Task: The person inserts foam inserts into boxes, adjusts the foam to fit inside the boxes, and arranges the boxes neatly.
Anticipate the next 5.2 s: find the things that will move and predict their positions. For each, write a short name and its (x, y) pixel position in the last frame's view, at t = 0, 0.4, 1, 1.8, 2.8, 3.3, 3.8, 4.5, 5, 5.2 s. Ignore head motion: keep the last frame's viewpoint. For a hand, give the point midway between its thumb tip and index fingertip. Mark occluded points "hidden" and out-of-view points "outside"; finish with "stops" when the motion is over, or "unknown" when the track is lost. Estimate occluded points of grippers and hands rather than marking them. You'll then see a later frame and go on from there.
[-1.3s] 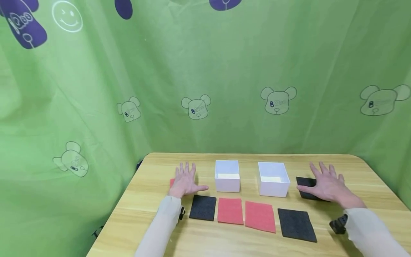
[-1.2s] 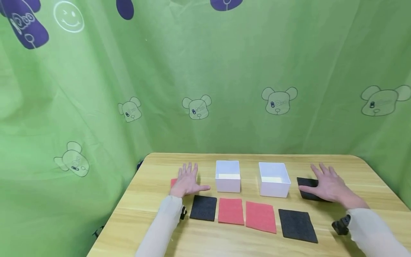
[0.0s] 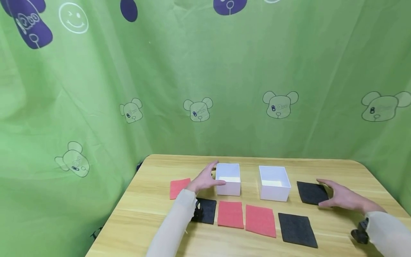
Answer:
black foam square: (313, 193) (313, 193) (313, 193) (315, 193) (317, 180) (314, 175) (302, 170) (277, 163) (257, 163) (251, 163)
right hand: (325, 190) (325, 191) (324, 193) (325, 194) (328, 182) (326, 177) (314, 170) (289, 163) (270, 163) (264, 163)

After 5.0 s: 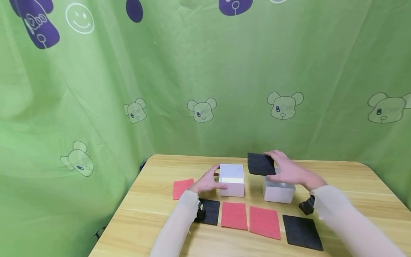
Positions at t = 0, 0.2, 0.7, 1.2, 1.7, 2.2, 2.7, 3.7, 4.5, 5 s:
black foam square: (261, 164) (256, 164) (245, 166) (239, 169) (236, 172) (233, 171) stops
right hand: (274, 164) (268, 164) (257, 165) (251, 169) (247, 170) (244, 169) (243, 170) (243, 172) (249, 169) (248, 170)

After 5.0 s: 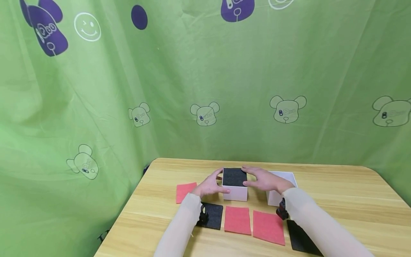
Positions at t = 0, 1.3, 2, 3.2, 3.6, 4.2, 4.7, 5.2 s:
right hand: (251, 174) (251, 177) (250, 176) (245, 177) (242, 177) (238, 177) stops

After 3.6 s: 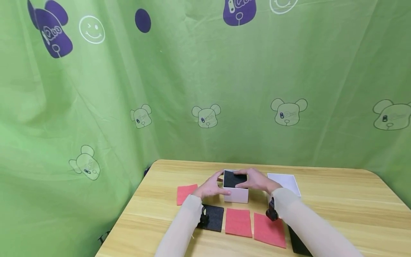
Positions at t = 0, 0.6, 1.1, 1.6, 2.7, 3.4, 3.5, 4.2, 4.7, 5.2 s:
right hand: (243, 179) (239, 179) (237, 179) (236, 179) (243, 180) (249, 179) (252, 178) (288, 188) (313, 217) (319, 236)

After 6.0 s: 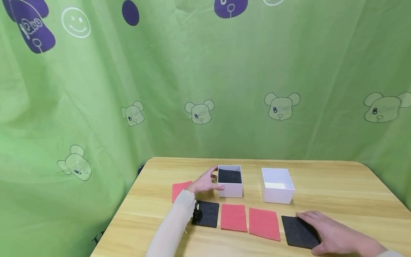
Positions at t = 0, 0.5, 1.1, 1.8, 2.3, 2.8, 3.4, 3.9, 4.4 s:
black foam square: (301, 233) (301, 231) (302, 222) (286, 198) (268, 186) (255, 180) (244, 176) (237, 174) (232, 173)
right hand: (310, 230) (310, 229) (310, 220) (296, 197) (279, 184) (265, 178) (255, 174) (248, 173) (244, 173)

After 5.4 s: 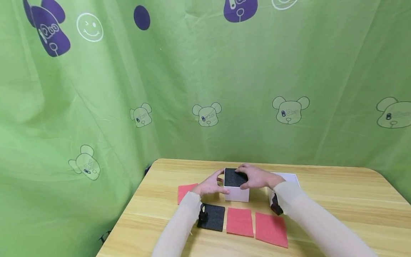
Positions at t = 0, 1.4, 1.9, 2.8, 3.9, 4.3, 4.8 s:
right hand: (247, 178) (252, 178) (253, 178) (251, 178) (241, 177) (240, 177) (238, 179)

